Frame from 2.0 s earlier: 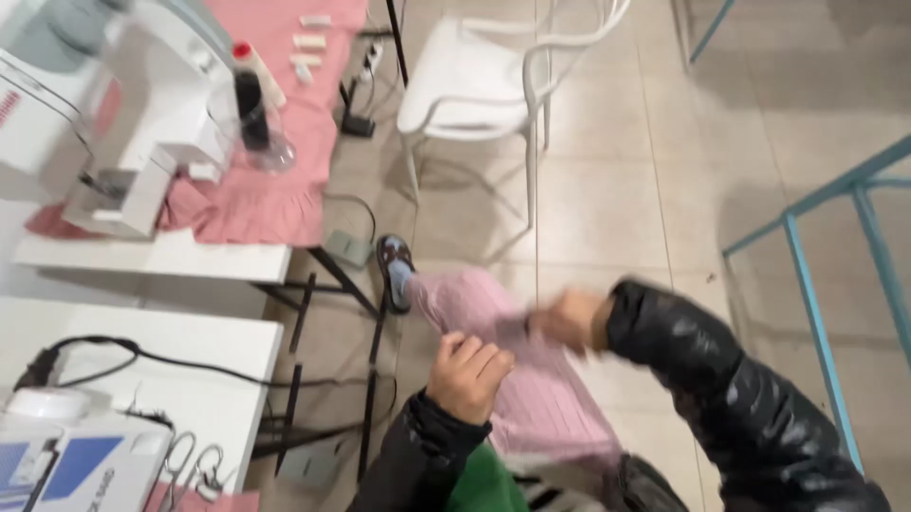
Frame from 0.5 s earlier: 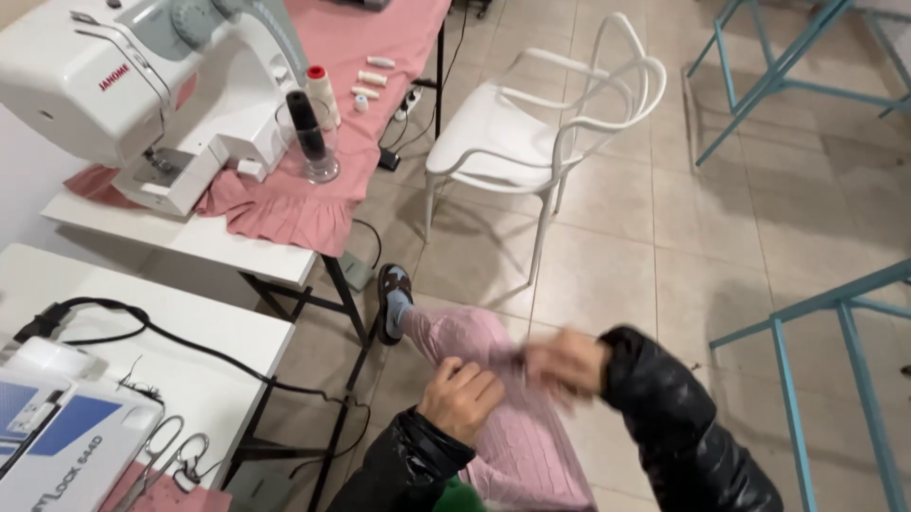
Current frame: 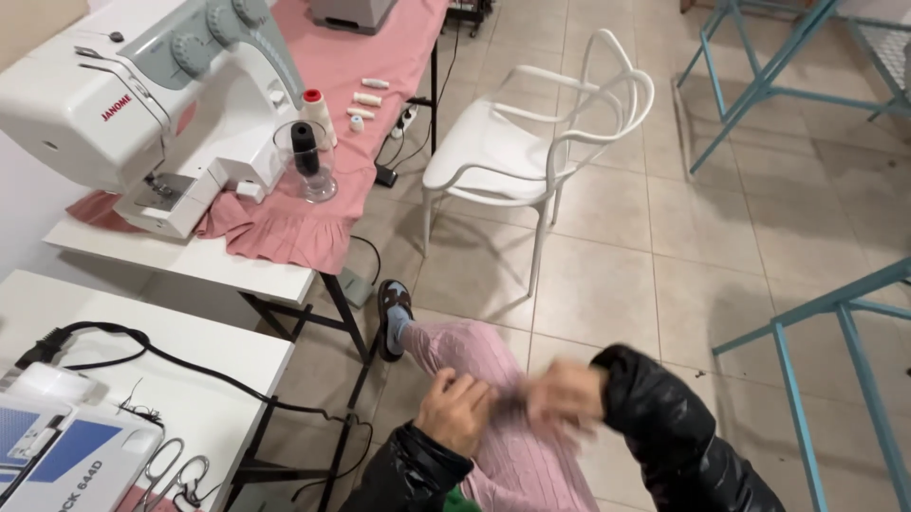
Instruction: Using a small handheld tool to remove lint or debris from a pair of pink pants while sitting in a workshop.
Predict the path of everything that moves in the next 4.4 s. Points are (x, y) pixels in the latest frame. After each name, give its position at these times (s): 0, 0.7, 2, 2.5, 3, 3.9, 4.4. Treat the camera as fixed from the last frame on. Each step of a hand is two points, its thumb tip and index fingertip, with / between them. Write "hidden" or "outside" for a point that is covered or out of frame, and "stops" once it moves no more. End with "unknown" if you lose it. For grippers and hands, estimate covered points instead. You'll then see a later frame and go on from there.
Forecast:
small black thread spool: (510, 404) (494, 373) outside (687, 355) (577, 357) (538, 472) (536, 466)
left hand: (488, 405)/(493, 391) (469, 381)/(474, 371) (370, 399)/(381, 375) (403, 417)/(410, 383) (562, 421)/(568, 402) (520, 414)/(527, 403) (521, 427)/(527, 412)
right hand: (537, 400)/(534, 412) (507, 378)/(505, 387) outside/(864, 372) (704, 372)/(671, 369) (590, 377)/(570, 384) (565, 439)/(558, 446) (567, 448)/(547, 447)

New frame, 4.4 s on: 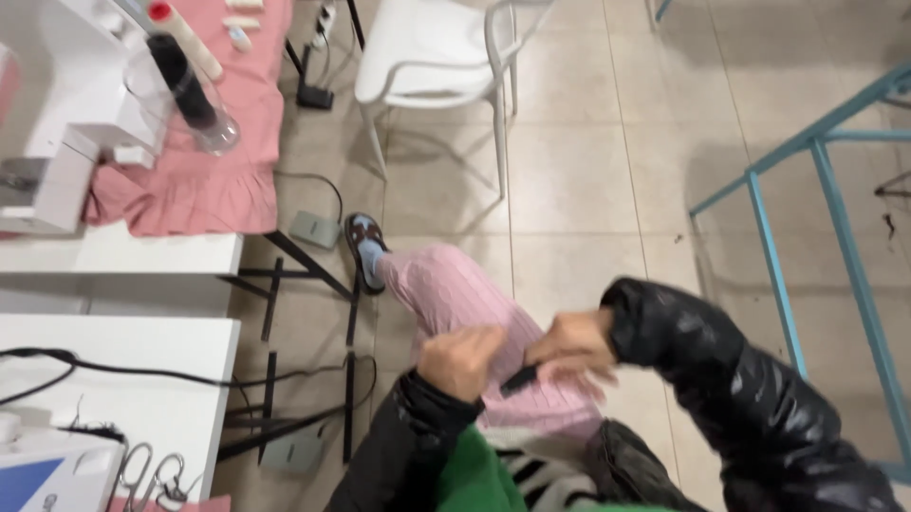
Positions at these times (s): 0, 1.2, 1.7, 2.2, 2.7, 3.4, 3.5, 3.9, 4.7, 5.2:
small black thread spool: (521, 378) (513, 323) (521, 312) (522, 361) (505, 340) (512, 370) (500, 300) (507, 335) (486, 317) (490, 342)
left hand: (496, 350)/(500, 334) (501, 350)/(507, 343) (507, 347)/(508, 340) (494, 340)/(501, 331) (487, 334)/(487, 323) (478, 340)/(483, 330) (481, 342)/(485, 328) (480, 341)/(482, 331) (468, 339)/(470, 321) (462, 336)/(469, 325)
right hand: (549, 356)/(530, 358) (540, 338)/(539, 356) (540, 306)/(524, 319) (545, 339)/(534, 344) (531, 346)/(526, 359) (534, 347)/(505, 356) (526, 317)/(513, 334) (536, 356)/(508, 373) (503, 305)/(487, 310) (510, 318)/(484, 314)

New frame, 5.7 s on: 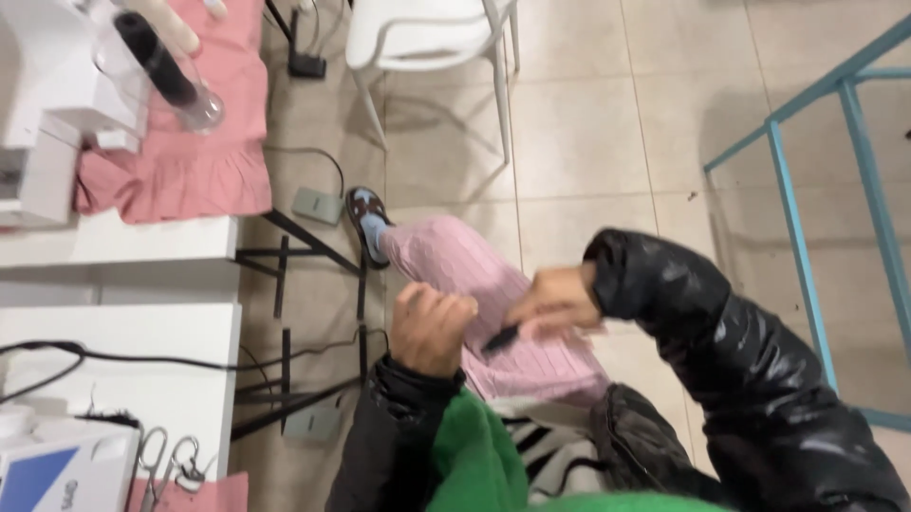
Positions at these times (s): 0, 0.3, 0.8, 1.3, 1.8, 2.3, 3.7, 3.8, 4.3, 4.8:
small black thread spool: (501, 340) (487, 297) (491, 282) (485, 277) (498, 315) (506, 355) (497, 323) (495, 296) (500, 318) (500, 343)
left hand: (467, 312)/(473, 305) (469, 311)/(470, 305) (481, 320)/(478, 315) (478, 328)/(479, 318) (477, 325)/(477, 318) (478, 330)/(476, 321) (476, 321)/(475, 318) (479, 320)/(477, 312) (473, 319)/(474, 311) (471, 325)/(475, 316)
right hand: (531, 311)/(535, 319) (518, 319)/(484, 325) (522, 322)/(502, 327) (520, 299)/(521, 314) (512, 294)/(518, 311) (531, 324)/(498, 330) (529, 336)/(493, 350) (515, 279)/(501, 294) (517, 287)/(485, 286) (527, 319)/(513, 324)

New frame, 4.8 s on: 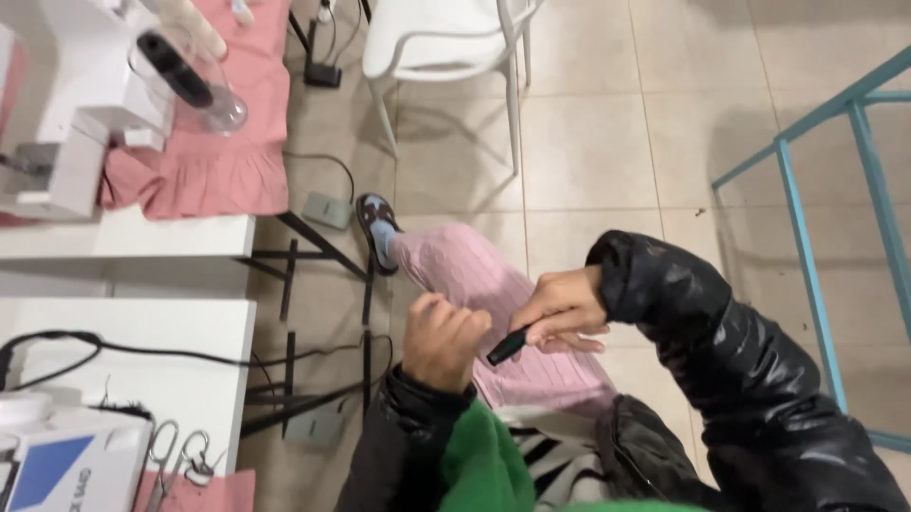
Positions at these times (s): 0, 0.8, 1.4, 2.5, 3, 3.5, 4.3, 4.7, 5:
small black thread spool: (508, 346) (497, 279) (496, 304) (747, 95) (540, 234) (514, 283) (526, 344) (527, 274) (525, 332)
left hand: (481, 326)/(485, 317) (483, 322)/(485, 313) (478, 320)/(479, 316) (398, 315)/(405, 321) (410, 300)/(414, 286) (513, 297)/(516, 263) (521, 321)/(519, 306) stops
right hand: (535, 323)/(521, 328) (519, 283)/(513, 296) (528, 319)/(494, 331) (768, 120)/(697, 119) (562, 241)/(545, 248) (530, 294)/(523, 289) (543, 324)/(546, 322) (539, 297)/(537, 301) (538, 317)/(535, 318)

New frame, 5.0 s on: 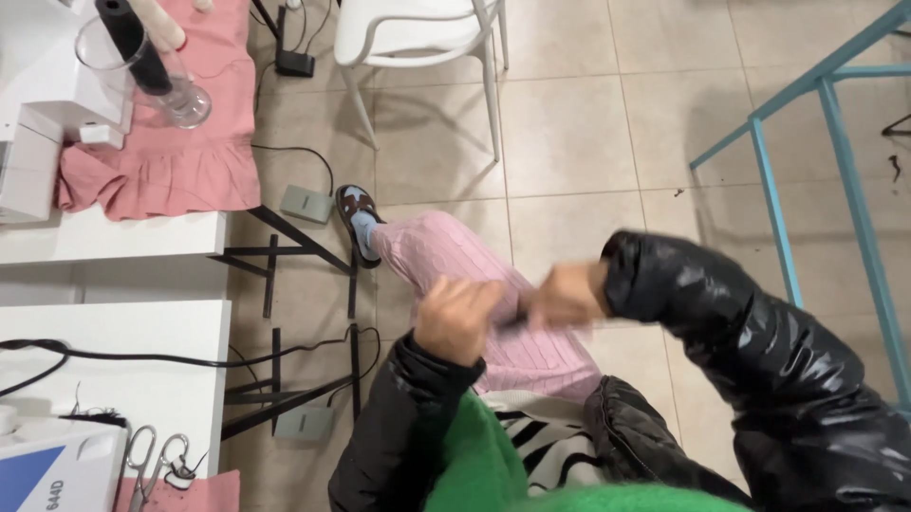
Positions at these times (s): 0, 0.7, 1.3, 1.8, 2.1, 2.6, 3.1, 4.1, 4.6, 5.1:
small black thread spool: (512, 320) (509, 315) (499, 255) (498, 279) (505, 335) (493, 313) (477, 264) (860, 80) (596, 218) (525, 264)
left hand: (502, 311)/(505, 301) (487, 315)/(494, 300) (477, 309)/(484, 300) (479, 304)/(482, 293) (476, 300)/(479, 289) (472, 306)/(478, 293) (479, 304)/(480, 294) (386, 296)/(390, 295) (391, 321)/(396, 312) (514, 298)/(521, 292)
right hand: (525, 304)/(522, 306) (526, 299)/(513, 310) (516, 286)/(503, 295) (520, 289)/(496, 293) (513, 294)/(501, 305) (509, 293)/(496, 301) (498, 283)/(485, 290) (868, 120)/(808, 125) (612, 230)/(590, 222) (549, 277)/(530, 270)

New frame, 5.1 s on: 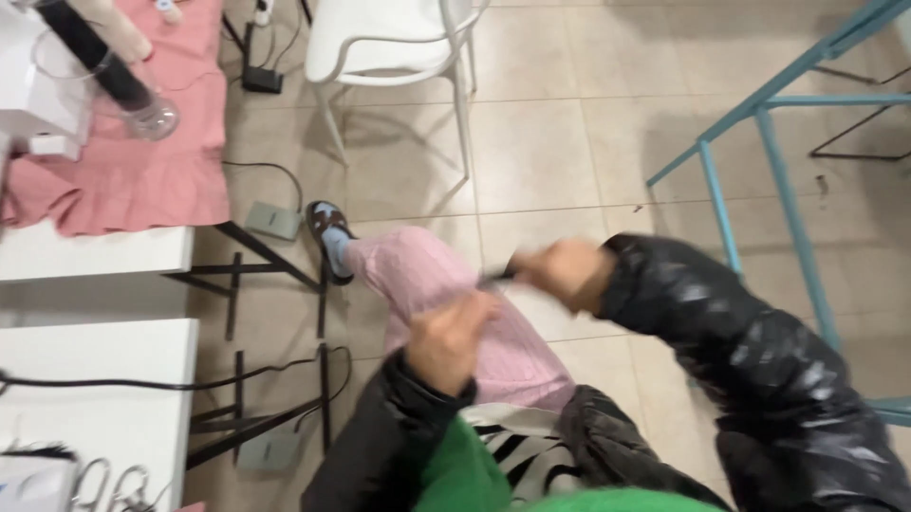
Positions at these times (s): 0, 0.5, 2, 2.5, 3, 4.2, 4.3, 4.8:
small black thread spool: (497, 276) (481, 281) (460, 352) (458, 339) (452, 307) (717, 105) (717, 104) (497, 268)
left hand: (487, 310)/(494, 304) (471, 336)/(481, 326) (454, 330)/(457, 318) (446, 327)/(454, 316) (448, 330)/(448, 320) (356, 343)/(362, 343) (358, 351)/(363, 348) (387, 329)/(367, 259)
right hand: (521, 289)/(502, 282) (500, 288)/(500, 295) (485, 351)/(477, 350) (484, 338)/(479, 338) (475, 302)/(447, 304) (741, 129)/(675, 147) (741, 130)/(676, 147) (520, 269)/(501, 280)

